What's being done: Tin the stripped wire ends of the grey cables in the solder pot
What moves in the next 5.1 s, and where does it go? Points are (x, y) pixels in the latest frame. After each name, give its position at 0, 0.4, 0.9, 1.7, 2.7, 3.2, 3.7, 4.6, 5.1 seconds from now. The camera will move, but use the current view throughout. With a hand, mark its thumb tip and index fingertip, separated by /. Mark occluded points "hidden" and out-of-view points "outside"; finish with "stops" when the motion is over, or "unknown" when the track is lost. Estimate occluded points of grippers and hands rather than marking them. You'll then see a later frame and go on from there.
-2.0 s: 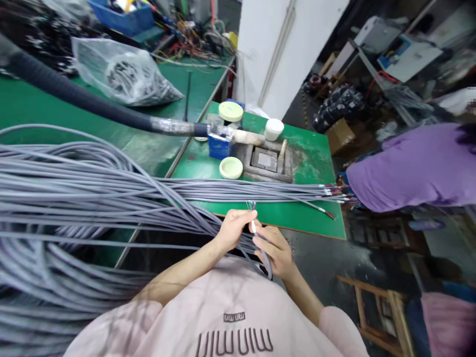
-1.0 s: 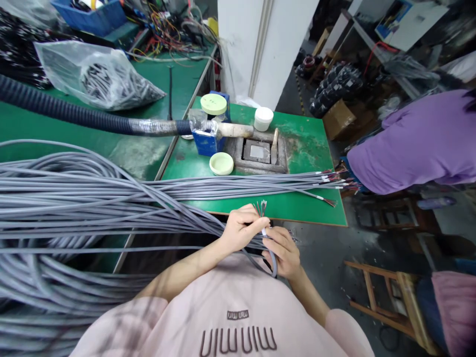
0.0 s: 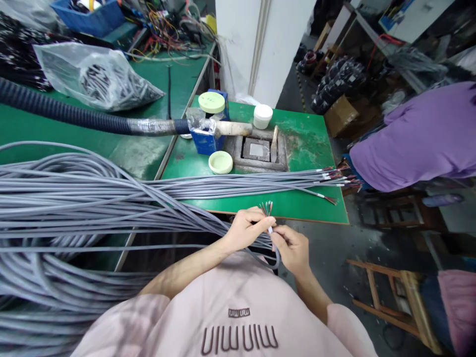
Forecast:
grey cable with stripped wire ends: (274, 245) (274, 243) (275, 229) (259, 181) (268, 180) (281, 177) (283, 175) (277, 199) hidden
left hand: (277, 219)/(273, 234) (265, 211)/(265, 221) (266, 211)/(264, 213) (241, 200)/(242, 199) (231, 201)/(232, 202) (232, 200)/(232, 201) (232, 199)/(233, 200) (258, 199)/(254, 201) (266, 214)/(267, 210)
right hand: (273, 233)/(270, 239) (271, 230)/(270, 237) (266, 218)/(268, 211) (237, 171)/(242, 179) (235, 148)/(243, 154) (262, 145)/(267, 150) (266, 141)/(270, 149) (280, 202)/(271, 195) (306, 219)/(296, 214)

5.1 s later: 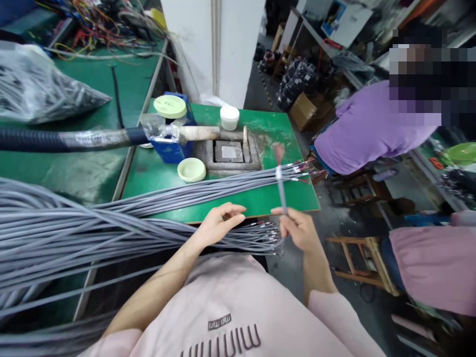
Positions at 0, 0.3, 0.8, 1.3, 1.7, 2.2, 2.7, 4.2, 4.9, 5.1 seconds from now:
grey cable with stripped wire ends: (283, 201) (248, 229) (245, 228) (241, 227) (240, 224) (235, 232) (239, 241) (249, 222) (264, 181) (262, 180)
left hand: (245, 217)/(246, 212) (245, 214)/(245, 214) (226, 202)/(228, 203) (225, 200)/(225, 204) (221, 205)/(222, 205) (226, 204)/(225, 204) (231, 217)/(229, 223) (203, 210)/(208, 210) stops
right hand: (282, 215)/(273, 212) (253, 245)/(245, 244) (249, 233)/(242, 239) (245, 234)/(241, 240) (244, 230)/(239, 234) (238, 239)/(237, 242) (229, 213)/(222, 214) (190, 165)/(195, 169) (231, 146)/(235, 148) (231, 147)/(234, 148)

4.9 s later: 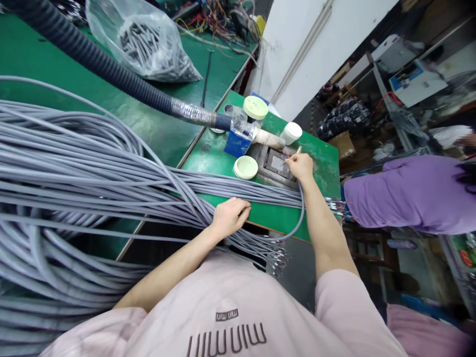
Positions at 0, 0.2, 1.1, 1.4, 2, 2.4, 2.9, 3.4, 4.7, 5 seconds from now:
grey cable with stripped wire ends: (303, 203) (300, 202) (295, 220) (289, 225) (304, 202) (301, 201) (303, 201) (277, 231) (267, 239) (267, 238)
left hand: (248, 208)/(250, 209) (248, 208)/(250, 208) (248, 208)/(250, 209) (248, 209)/(249, 209) (248, 208)/(249, 209) (249, 208)/(250, 209) (249, 208)/(250, 208) (264, 214)/(259, 206) (261, 199)/(256, 198) (259, 197)/(255, 196)
right hand: (287, 160)/(287, 162) (285, 160)/(285, 162) (261, 161)/(262, 166) (249, 164)/(250, 167) (284, 161)/(285, 164) (284, 161)/(285, 162) (287, 161)/(287, 165) (268, 202)/(269, 212) (262, 217)/(254, 220) (261, 218)/(254, 220)

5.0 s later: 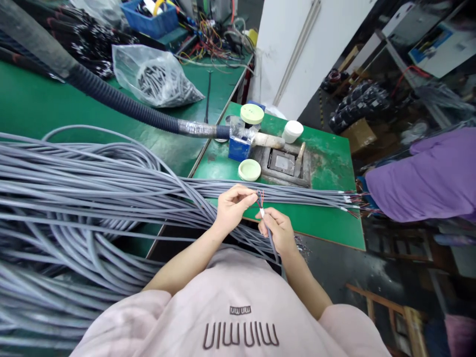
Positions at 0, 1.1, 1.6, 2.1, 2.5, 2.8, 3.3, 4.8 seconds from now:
grey cable with stripped wire ends: (269, 233) (282, 235) (278, 239) (279, 230) (280, 235) (275, 236) (278, 230) (326, 171)
left hand: (257, 195)/(253, 195) (257, 191)/(259, 188) (261, 198)/(251, 205) (276, 218)/(277, 221) (282, 228)/(277, 230) (274, 222)/(272, 227) (262, 208)/(269, 208) (255, 215)/(256, 207)
right hand: (263, 215)/(257, 218) (277, 215)/(269, 220) (268, 221)/(262, 228) (273, 218)/(269, 222) (267, 209)/(269, 213) (279, 212)/(276, 216) (271, 230)/(264, 221) (297, 145)/(292, 149)

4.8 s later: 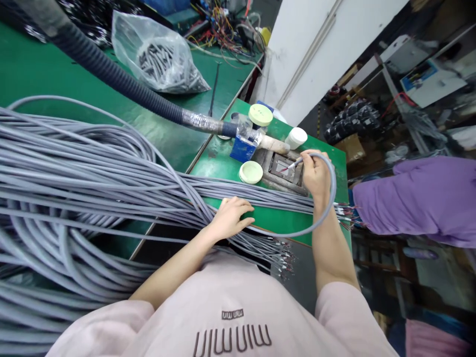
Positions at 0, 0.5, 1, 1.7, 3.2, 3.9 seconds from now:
grey cable with stripped wire ends: (332, 183) (323, 181) (341, 190) (289, 254) (288, 249) (286, 248)
left hand: (255, 220)/(255, 211) (256, 219)/(256, 212) (257, 215)/(257, 211) (291, 237)/(283, 246) (281, 233)/(279, 241) (280, 226)/(273, 228)
right hand: (306, 154)/(300, 157) (307, 153)/(303, 155) (319, 163)/(312, 162) (286, 252)/(283, 248) (276, 244)/(275, 252) (275, 242)/(274, 251)

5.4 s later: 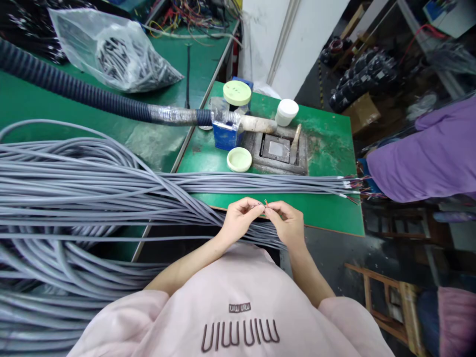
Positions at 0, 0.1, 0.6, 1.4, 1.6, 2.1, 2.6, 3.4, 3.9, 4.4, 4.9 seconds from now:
grey cable with stripped wire ends: (278, 226) (280, 227) (278, 228) (319, 193) (312, 195) (309, 195) (355, 219) (312, 208) (315, 192) stops
left hand: (265, 206)/(261, 209) (263, 206)/(260, 210) (262, 207)/(260, 209) (253, 199)/(254, 199) (254, 199)/(254, 199) (254, 199)/(255, 199) (253, 199)/(256, 199) (269, 215)/(271, 212) (279, 219)/(278, 216) (267, 213)/(262, 214) (263, 202)/(261, 205)
right hand: (266, 209)/(264, 210) (267, 208)/(266, 211) (265, 209)/(266, 210) (291, 151)/(292, 155) (284, 149)/(285, 152) (283, 150)/(282, 152) (372, 179)/(376, 182) (355, 196)/(347, 195) (282, 238)/(273, 231) (278, 230)/(271, 235) (273, 228)/(267, 232)

